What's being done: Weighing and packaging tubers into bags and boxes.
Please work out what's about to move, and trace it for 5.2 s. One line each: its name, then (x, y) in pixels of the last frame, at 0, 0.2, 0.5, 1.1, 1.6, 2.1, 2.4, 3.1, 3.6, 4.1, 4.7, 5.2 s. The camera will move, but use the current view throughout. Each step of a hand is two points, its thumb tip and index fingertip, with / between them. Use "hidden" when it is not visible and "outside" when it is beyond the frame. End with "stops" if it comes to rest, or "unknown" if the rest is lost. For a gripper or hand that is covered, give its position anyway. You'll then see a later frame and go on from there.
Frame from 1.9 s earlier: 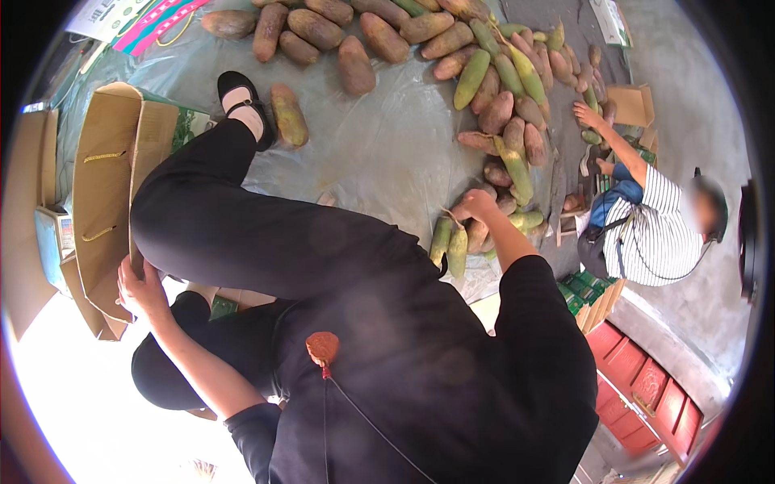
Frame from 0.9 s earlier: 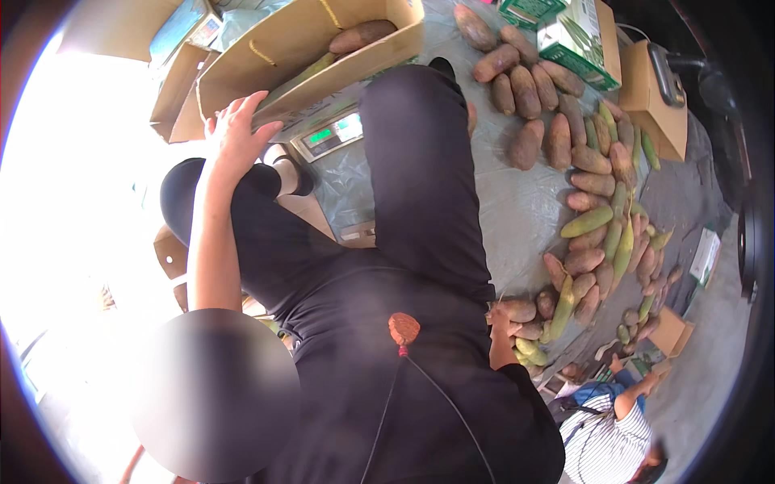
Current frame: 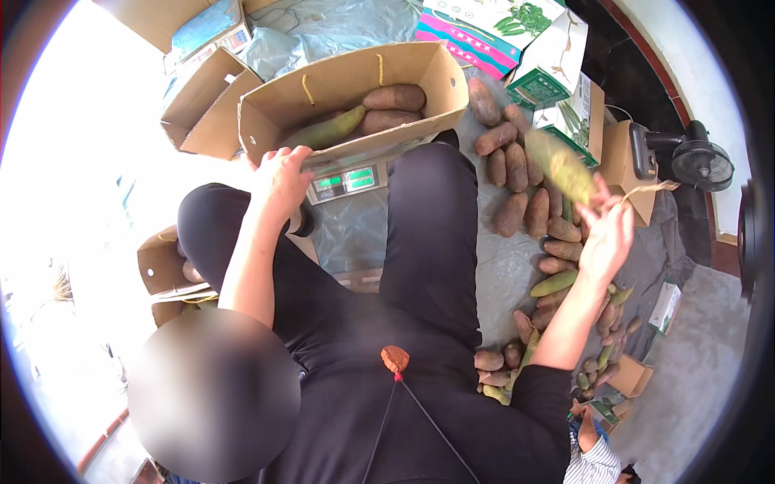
cardboard carton of mixed radishes: (351, 103) (354, 104) (353, 104) (344, 111) (333, 101) (329, 96) (323, 96) (337, 107) (350, 108) (352, 104) stops
green radish with long root: (559, 167) (515, 80) (384, 104) (391, 115) stops
reddish-brown tuber: (552, 334) (552, 334) (552, 334) (552, 334) (552, 334) (552, 334) (552, 334) (549, 337) (531, 303) (518, 120) (352, 102) (352, 102)
left hand: (307, 176)/(307, 153) (308, 176)/(307, 152) (310, 176)/(308, 151) (302, 168)/(299, 143) (296, 156)/(294, 135) (291, 141)/(286, 127) (283, 136)/(278, 124) (294, 143)/(289, 134) (315, 145)/(306, 134) (315, 149)/(306, 141) (314, 143)/(306, 134) (313, 142)/(305, 134)
right hand: (620, 205)/(606, 201) (617, 114)/(592, 102) (494, 61)/(480, 58) (473, 281)/(470, 281) (456, 298)/(453, 296) (464, 303)/(462, 301) (527, 318)/(542, 320) (539, 334)/(556, 337) (546, 310)/(536, 307) (558, 131)/(538, 118) (505, 194)/(502, 188) (470, 288)/(468, 283)

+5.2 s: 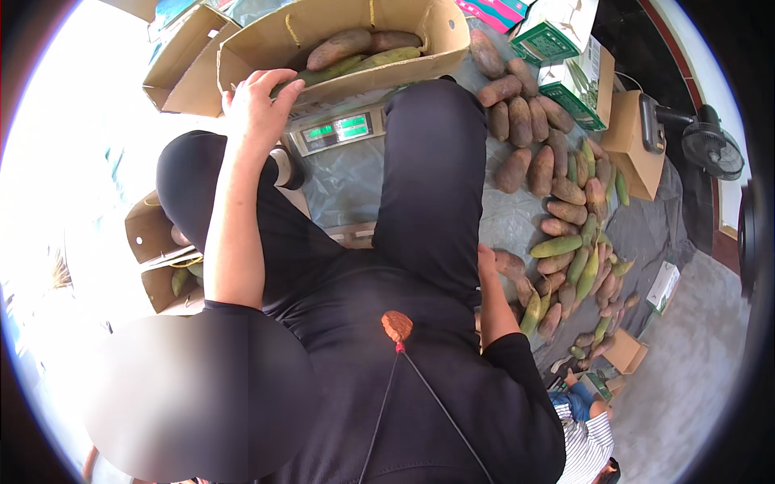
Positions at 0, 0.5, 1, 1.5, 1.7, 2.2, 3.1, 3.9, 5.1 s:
cardboard carton of mixed radishes: (343, 48) (351, 50) (342, 48) (337, 48) (337, 48) (337, 48) (326, 53) (319, 49) (158, 155)
left hand: (295, 86)/(287, 78) (302, 79)/(294, 70) (271, 78)/(262, 62) (199, 218)/(187, 208) (239, 238)/(221, 218) (226, 216)/(217, 206) (239, 77)/(234, 88) (210, 100)/(214, 106) (113, 185)/(117, 189)
right hand: (469, 245)/(467, 239) (460, 243)/(459, 242) (414, 218)/(413, 217) (444, 208)/(441, 206) (451, 203)/(448, 201) (474, 169)/(470, 167) (498, 27)/(498, 37) (441, 7)/(445, 13) (227, 122)/(242, 121)

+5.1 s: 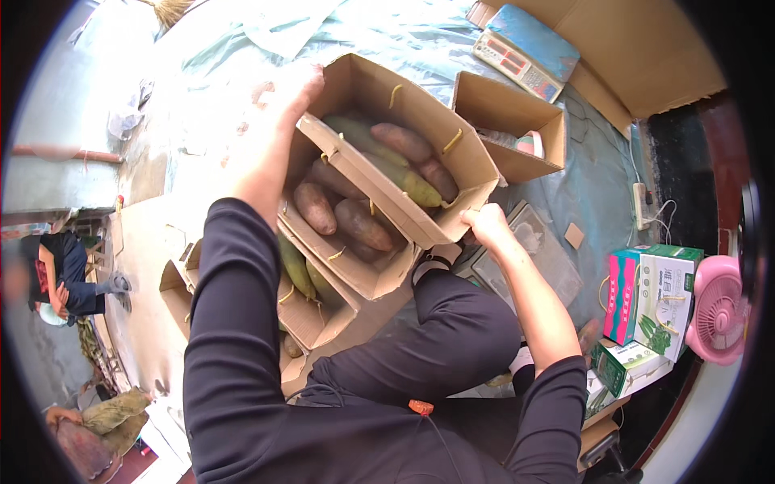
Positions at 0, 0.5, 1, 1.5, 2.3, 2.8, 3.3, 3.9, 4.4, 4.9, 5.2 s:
cardboard carton of mixed radishes: (397, 145) (383, 152) (383, 152) (383, 152) (383, 152) (383, 152) (383, 152) (383, 152) (383, 152) (370, 138) (362, 157)
cardboard carton of brown tubers: (345, 224) (345, 224) (345, 224) (345, 224) (345, 224) (345, 224) (333, 205) (323, 228) (272, 275) (298, 296) (298, 296)
cardboard carton of green radishes: (309, 288) (309, 288) (309, 288) (309, 288) (309, 288) (309, 288) (273, 278) (265, 292) (247, 350) (273, 371) (273, 371)
cardboard carton of mostly green radishes: (194, 266) (194, 266) (194, 266) (194, 266) (194, 266) (232, 338) (202, 429) (202, 429) (202, 429) hidden hidden
cardboard carton with a few radishes: (174, 296) (174, 296) (174, 296) (211, 356) (219, 397) (219, 397) hidden hidden hidden hidden hidden
left hand: (319, 74)/(315, 79) (251, 142)/(243, 135) (209, 343)/(200, 351) (221, 376)/(219, 377) (226, 313)/(214, 312) (229, 349)/(228, 347) (199, 296)/(186, 279) (258, 224)/(260, 225) (223, 289)/(232, 283) (321, 152)/(324, 155) (304, 176)/(304, 176)
right hand: (462, 215)/(466, 225) (468, 211)/(471, 232) (539, 276)/(535, 285) (532, 297)/(531, 295) (538, 300)/(536, 301) (521, 249)/(516, 247) (325, 295)/(350, 273) (332, 303)/(334, 298) (298, 320)/(303, 315) (396, 215)/(395, 217) (359, 223)/(362, 222)

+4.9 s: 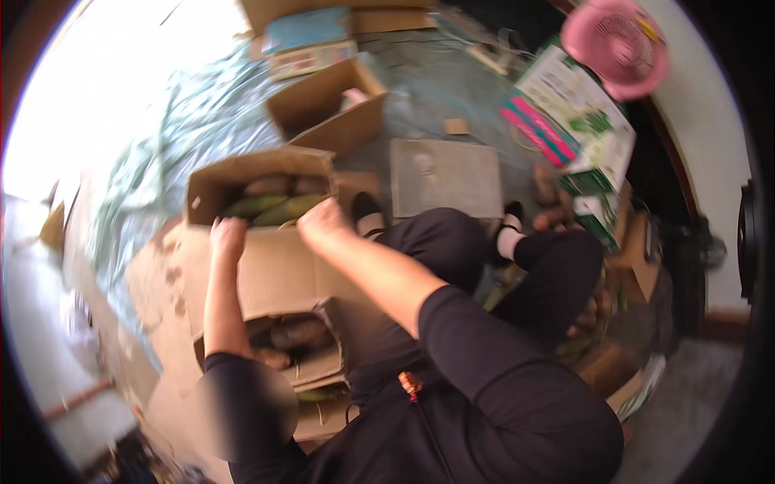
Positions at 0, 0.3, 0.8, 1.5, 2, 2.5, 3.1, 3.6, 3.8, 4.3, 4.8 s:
cardboard carton of mixed radishes: (260, 191) (268, 209) (270, 260) (342, 265) hidden hidden hidden hidden hidden hidden hidden
green-printed carton with yellow handles: hidden (650, 218) (650, 218) (650, 218) (653, 216) (650, 217) (661, 270) (645, 184) (620, 174) (510, 161) (486, 159)
left hand: (239, 229)/(243, 230) (241, 257)/(242, 257) (233, 308)/(237, 295) (367, 185)/(375, 172) (477, 170)/(485, 158) (472, 178)/(481, 165) (479, 191)/(490, 175) (547, 200)/(579, 157) (541, 193)/(559, 165) (465, 189)/(466, 182) (440, 184)/(450, 165)
right hand: (322, 228)/(322, 230) (302, 255)/(305, 254) (282, 286)/(279, 279) (603, 217)/(603, 217) (635, 248)/(642, 246) (635, 238)/(645, 247) (702, 274)/(702, 275) (722, 208)/(719, 196) (703, 173)/(696, 160) (609, 272)/(610, 264) (516, 348)/(517, 342)

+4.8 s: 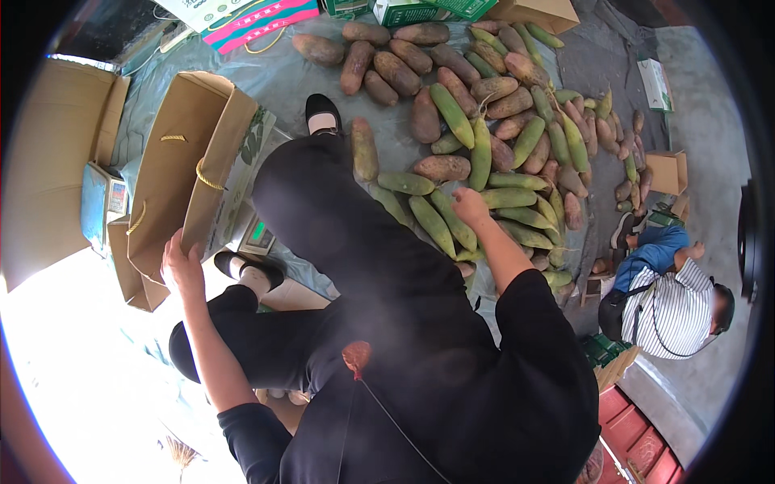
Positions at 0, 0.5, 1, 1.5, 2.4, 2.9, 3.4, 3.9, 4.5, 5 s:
short green radish: (406, 183) (391, 183) (381, 93) (131, 220) hidden hidden (213, 186) stops
plump green radish: (453, 220) (453, 220) (453, 220) (453, 220) (453, 220) (453, 220) (453, 223) (275, 62) (181, 234) hidden
left hand: (195, 248)/(182, 230) (194, 248)/(188, 238) (198, 257)/(195, 248) stops
right hand: (453, 205)/(452, 196) (405, 192)/(398, 169) (387, 116)/(387, 84) (159, 209)/(142, 195) (381, 109)/(382, 94) (464, 232)/(462, 207) (469, 225)/(466, 201) (309, 81)/(299, 24) (183, 233)/(175, 216) (254, 101)/(250, 80)

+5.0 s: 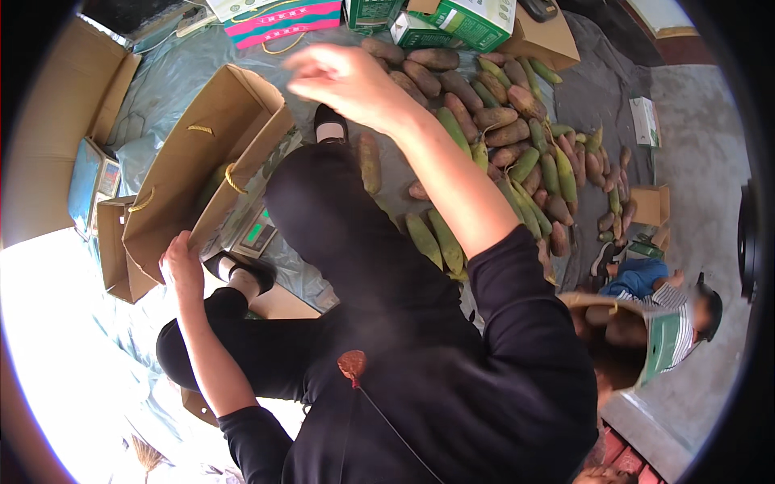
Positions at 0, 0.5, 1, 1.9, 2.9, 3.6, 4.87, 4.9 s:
dark brown tuber: hidden hidden (435, 208) (408, 142) (236, 135) (236, 135) hidden hidden
long pale green radish: hidden hidden hidden hidden (468, 227) (488, 222) (138, 147) (149, 147)
left hand: (194, 251)/(190, 237) (191, 252)/(186, 236) (191, 251)/(187, 236) (196, 252)/(198, 237) (195, 250)/(191, 233) (191, 249)/(187, 234) (200, 251)/(206, 239) (201, 250)/(206, 238)
right hand: (292, 96)/(289, 74) (367, 207)/(367, 196) (436, 194)/(440, 174) (399, 158)/(418, 119) (335, 72)/(337, 57) (500, 202)/(522, 204) (228, 91)/(228, 44) (220, 106)/(219, 63)

